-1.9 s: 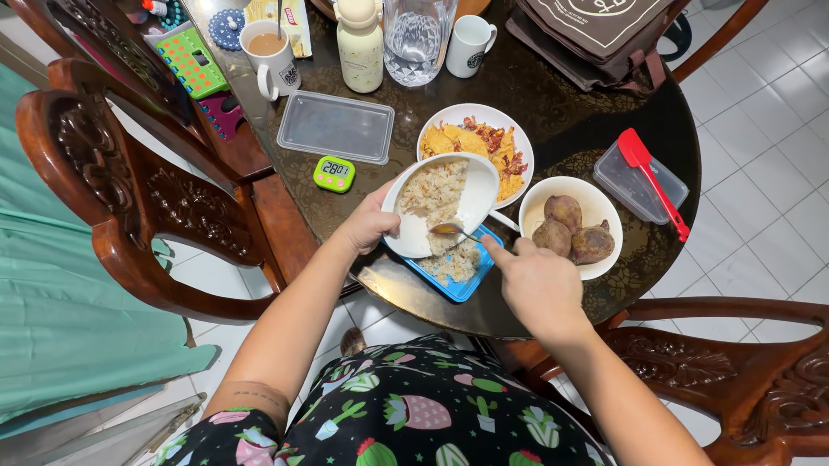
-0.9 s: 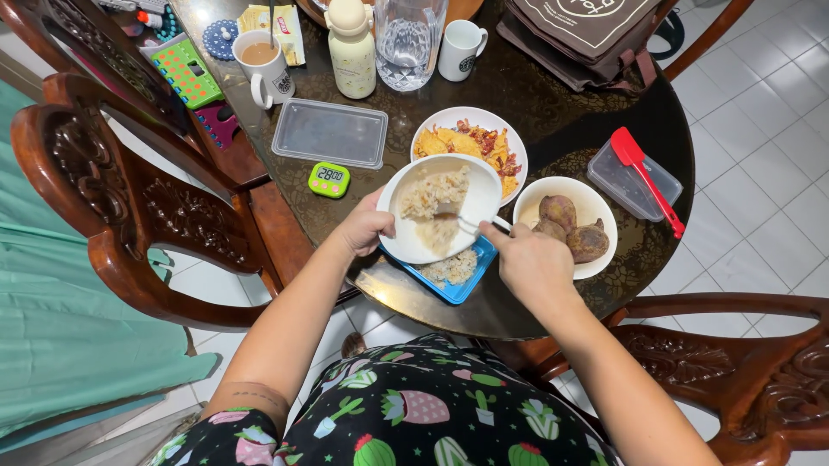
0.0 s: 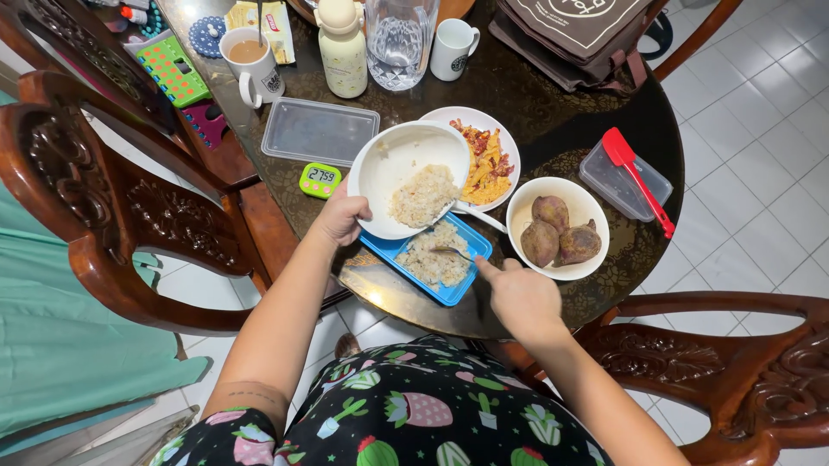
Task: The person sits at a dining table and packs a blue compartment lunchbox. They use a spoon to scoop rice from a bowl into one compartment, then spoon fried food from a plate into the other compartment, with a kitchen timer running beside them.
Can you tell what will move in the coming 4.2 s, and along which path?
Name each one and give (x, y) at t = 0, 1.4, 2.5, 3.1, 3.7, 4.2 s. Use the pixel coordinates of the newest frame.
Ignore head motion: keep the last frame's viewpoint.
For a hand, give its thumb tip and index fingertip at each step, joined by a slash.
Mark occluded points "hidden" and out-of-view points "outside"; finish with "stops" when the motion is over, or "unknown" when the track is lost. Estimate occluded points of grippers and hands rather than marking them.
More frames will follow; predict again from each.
white bowl: (408, 179) (394, 179) (414, 190) (434, 209) (408, 191) (406, 193)
iridescent metal spoon: (464, 256) (448, 256) (465, 215) (456, 245) (473, 269) (491, 256)
left hand: (365, 211)/(378, 167) (353, 214)/(367, 173) (366, 222)/(384, 178) (390, 241)/(404, 178) (371, 229)/(380, 179) (367, 232)/(377, 183)
right hand: (506, 286)/(479, 259) (485, 279)/(459, 256) (518, 262)/(494, 233) (499, 283)/(472, 253) (525, 301)/(493, 269) (535, 285)/(510, 261)

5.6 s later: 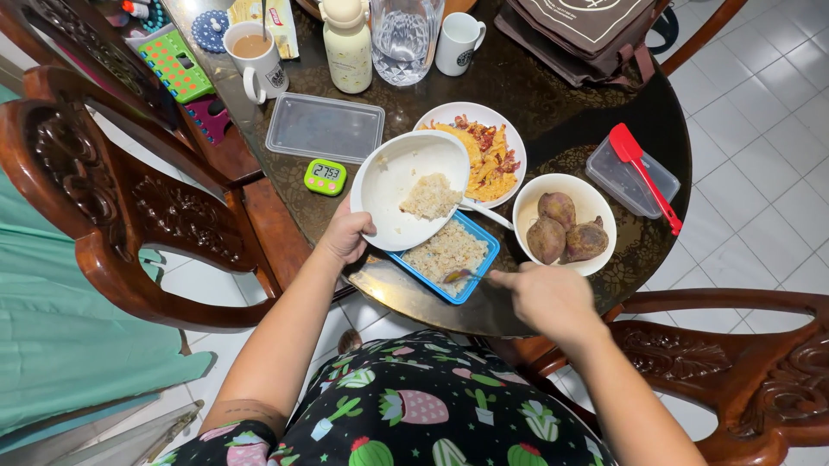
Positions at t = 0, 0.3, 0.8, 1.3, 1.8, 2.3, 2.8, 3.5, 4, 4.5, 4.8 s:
white bowl: (409, 190) (421, 196) (435, 211) (416, 185) (450, 207) (447, 196) (456, 201) (455, 196) (456, 196) (430, 155) (482, 97)
iridescent metal spoon: (477, 276) (479, 216) (468, 250) (478, 270) (472, 180) (479, 205) (469, 233) (482, 225) (466, 246) (475, 261) (465, 257)
left hand: (368, 226)/(381, 182) (374, 229)/(391, 179) (391, 237)/(414, 177) (373, 219)/(387, 172) (399, 221)/(422, 195) (393, 216)/(415, 179) (395, 225)/(428, 166) (392, 221)/(427, 159) (391, 219)/(429, 157) (369, 190)/(393, 149) (436, 102)/(446, 100)
right hand: (520, 289)/(490, 275) (527, 255)/(504, 231) (508, 285)/(485, 258) (520, 301)/(500, 278) (513, 216)/(490, 191) (514, 229)/(497, 212) (505, 245)/(488, 234) (520, 248)/(502, 235) (502, 258)/(485, 245) (512, 282)/(489, 264) (500, 284)/(481, 264)

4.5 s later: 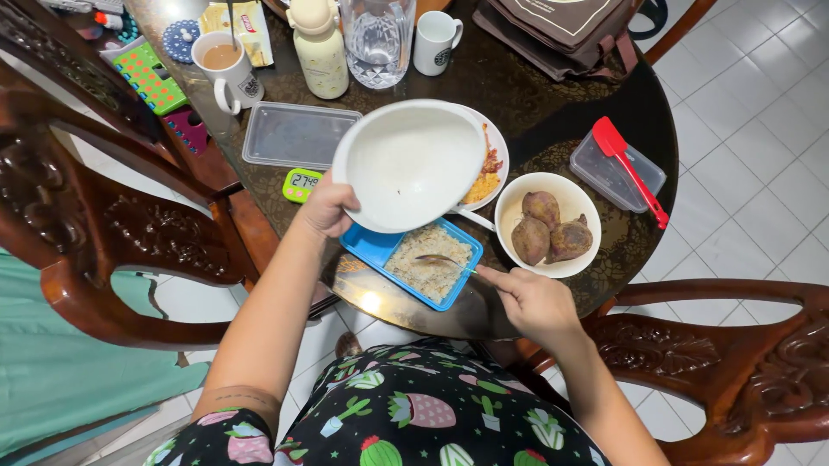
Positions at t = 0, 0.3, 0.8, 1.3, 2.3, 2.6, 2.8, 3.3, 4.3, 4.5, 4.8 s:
white bowl: (409, 166) (459, 104) (526, 101) (540, 91) stops
iridescent metal spoon: (464, 268) (454, 264) (483, 257) (489, 244) (438, 250) (454, 243) (449, 238) (450, 266) (464, 273) (480, 268) (480, 266)
left hand: (353, 201)/(376, 157) (418, 108)/(429, 104) (495, 93)/(495, 97) (485, 98)/(473, 87) (361, 216)/(365, 205) (362, 215)/(365, 206) (361, 214)/(364, 206) (361, 216)/(363, 209) stops
right hand: (501, 287)/(477, 271) (489, 290)/(470, 270) (519, 288)/(498, 263) (527, 278)/(503, 253) (472, 270)/(448, 255) (494, 268)/(472, 253) (486, 260)/(464, 246) (490, 283)/(463, 268) (511, 291)/(480, 278) (518, 288)/(488, 273) (519, 281)/(490, 271)

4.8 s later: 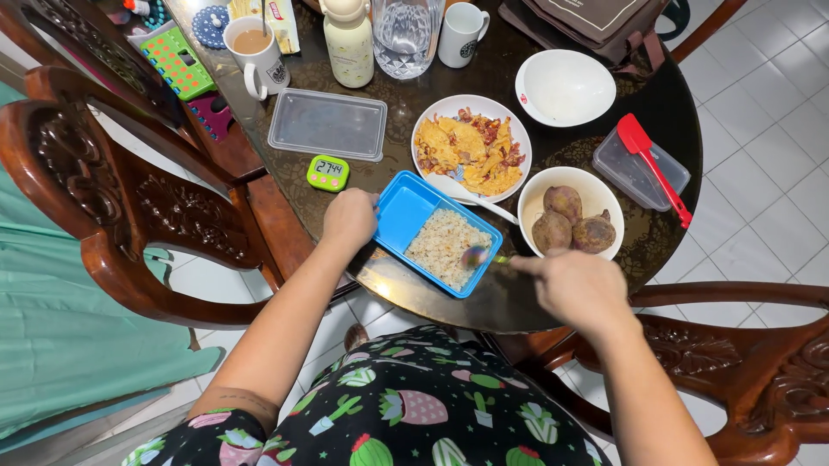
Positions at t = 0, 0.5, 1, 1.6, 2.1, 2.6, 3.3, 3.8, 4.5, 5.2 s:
iridescent metal spoon: (500, 260) (476, 234) (483, 277) (498, 277) (503, 254) (595, 146) (570, 112) stops
white plastic rice paddle: (469, 197) (469, 197) (469, 197) (469, 197) (469, 197) (469, 197) (469, 197) (452, 182) (512, 97) (490, 131)
left hand: (372, 208)/(377, 200) (373, 205)/(377, 201) (374, 206)/(378, 200) (374, 208)/(379, 199) (387, 222)/(388, 211) (413, 183)/(406, 175) (401, 162)/(393, 156) (409, 163)/(409, 161) (392, 171)/(391, 162) (399, 156)/(392, 151)
right hand: (539, 276)/(509, 265) (516, 253)/(495, 239) (507, 298)/(495, 284) (522, 297)/(516, 303) (527, 275)/(523, 273) (604, 177)/(599, 182) (517, 153)/(518, 145) (477, 196)/(471, 195) (545, 117)/(528, 106) (512, 147)/(507, 143)

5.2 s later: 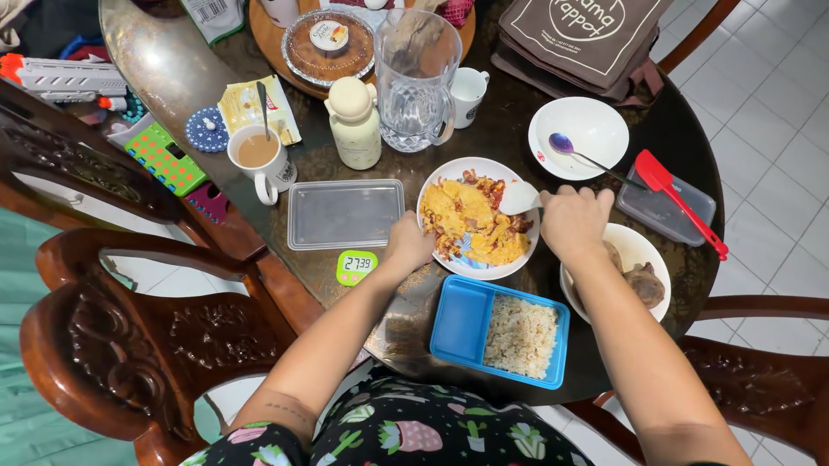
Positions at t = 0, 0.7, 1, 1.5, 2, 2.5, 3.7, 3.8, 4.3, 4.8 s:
white plastic rice paddle: (527, 198) (531, 178) (537, 174) (537, 200) (519, 194) (514, 179) (515, 286) (510, 310) (505, 324) (511, 309)
portion of fried egg and bacon: (492, 190) (492, 190) (492, 190) (492, 194) (483, 181) (487, 169) (476, 276) (476, 304) (479, 328) (467, 332)
left hand: (432, 232)/(422, 227) (432, 228)/(423, 216) (431, 228)/(422, 214) (431, 228)/(421, 216) (434, 228)/(425, 217) (427, 225)/(420, 211) (394, 235)/(393, 216) (392, 247)/(391, 228) (404, 273)/(403, 251) (405, 275)/(403, 253)
right hand: (553, 209)/(544, 203) (556, 187)/(543, 181) (565, 182)/(546, 171) (557, 206)/(548, 201) (526, 203)/(523, 189) (525, 192)/(521, 175) (527, 299)/(516, 275) (526, 326)/(515, 305) (524, 330)/(506, 318) (545, 313)/(531, 307)

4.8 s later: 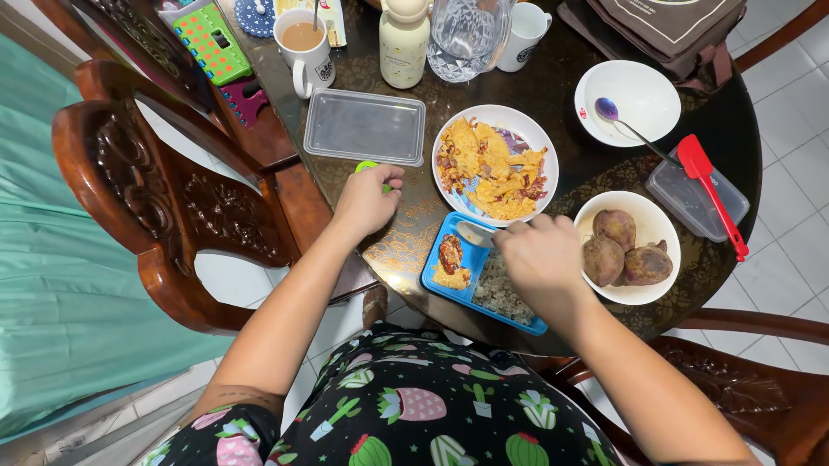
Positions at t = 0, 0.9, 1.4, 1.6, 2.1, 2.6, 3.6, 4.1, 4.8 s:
white plastic rice paddle: (484, 237) (475, 253) (544, 174) (510, 192) (508, 174) (495, 180) (487, 180) (471, 174) (464, 165)
left hand: (396, 193)/(399, 172) (405, 188)/(410, 167) (413, 192)/(408, 168) (424, 195)/(414, 169) (424, 187)/(419, 162) (426, 190)/(419, 155) (396, 182)/(396, 161) (392, 182)/(395, 165) (383, 185)/(387, 167)
right hand: (517, 253)/(506, 246) (505, 263)/(495, 259) (580, 191)/(571, 183) (546, 202)/(534, 199) (539, 186)/(526, 181) (522, 193)/(518, 191) (509, 193)/(497, 185) (501, 188)/(491, 183) (484, 181)/(485, 175)

